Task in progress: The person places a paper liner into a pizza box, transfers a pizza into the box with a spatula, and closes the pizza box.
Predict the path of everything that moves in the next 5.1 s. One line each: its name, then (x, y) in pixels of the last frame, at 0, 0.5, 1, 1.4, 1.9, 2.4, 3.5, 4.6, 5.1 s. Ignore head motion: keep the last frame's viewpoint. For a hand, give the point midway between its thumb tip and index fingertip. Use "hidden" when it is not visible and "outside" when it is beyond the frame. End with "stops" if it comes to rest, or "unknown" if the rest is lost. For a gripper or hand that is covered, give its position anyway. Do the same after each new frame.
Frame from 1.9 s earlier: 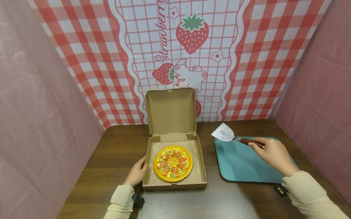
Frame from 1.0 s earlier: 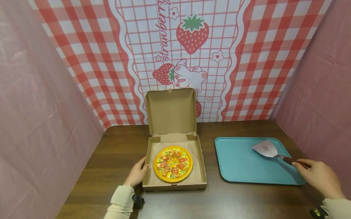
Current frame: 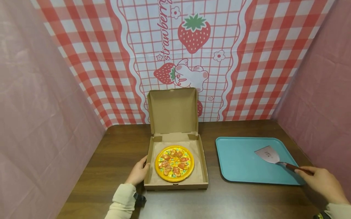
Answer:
metal spatula with wooden handle: (282, 164) (282, 164) (275, 163) stops
left hand: (153, 158) (155, 158) (155, 158) (154, 157) (154, 147) (152, 129) (157, 122) (154, 124) (153, 126)
right hand: (300, 167) (298, 166) (269, 150) (240, 141) (219, 128) (208, 118) (203, 120) stops

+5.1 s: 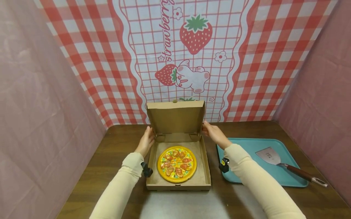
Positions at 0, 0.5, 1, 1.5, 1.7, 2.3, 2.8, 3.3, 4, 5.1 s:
cardboard pizza box: (177, 147) (177, 150) (177, 154) (177, 157) (178, 158) (178, 160) (180, 160) stops
left hand: (154, 128) (152, 130) (151, 132) (153, 136) (152, 137) (151, 140) (153, 145) (157, 149) (159, 158) (161, 165)
right hand: (206, 123) (206, 125) (209, 128) (211, 133) (212, 134) (211, 139) (212, 143) (212, 146) (211, 157) (210, 166)

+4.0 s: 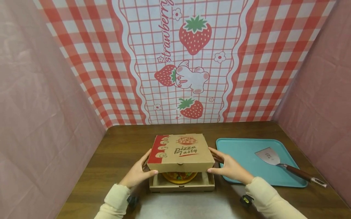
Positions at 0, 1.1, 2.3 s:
left hand: (159, 158) (160, 165) unknown
right hand: (211, 157) (210, 166) unknown

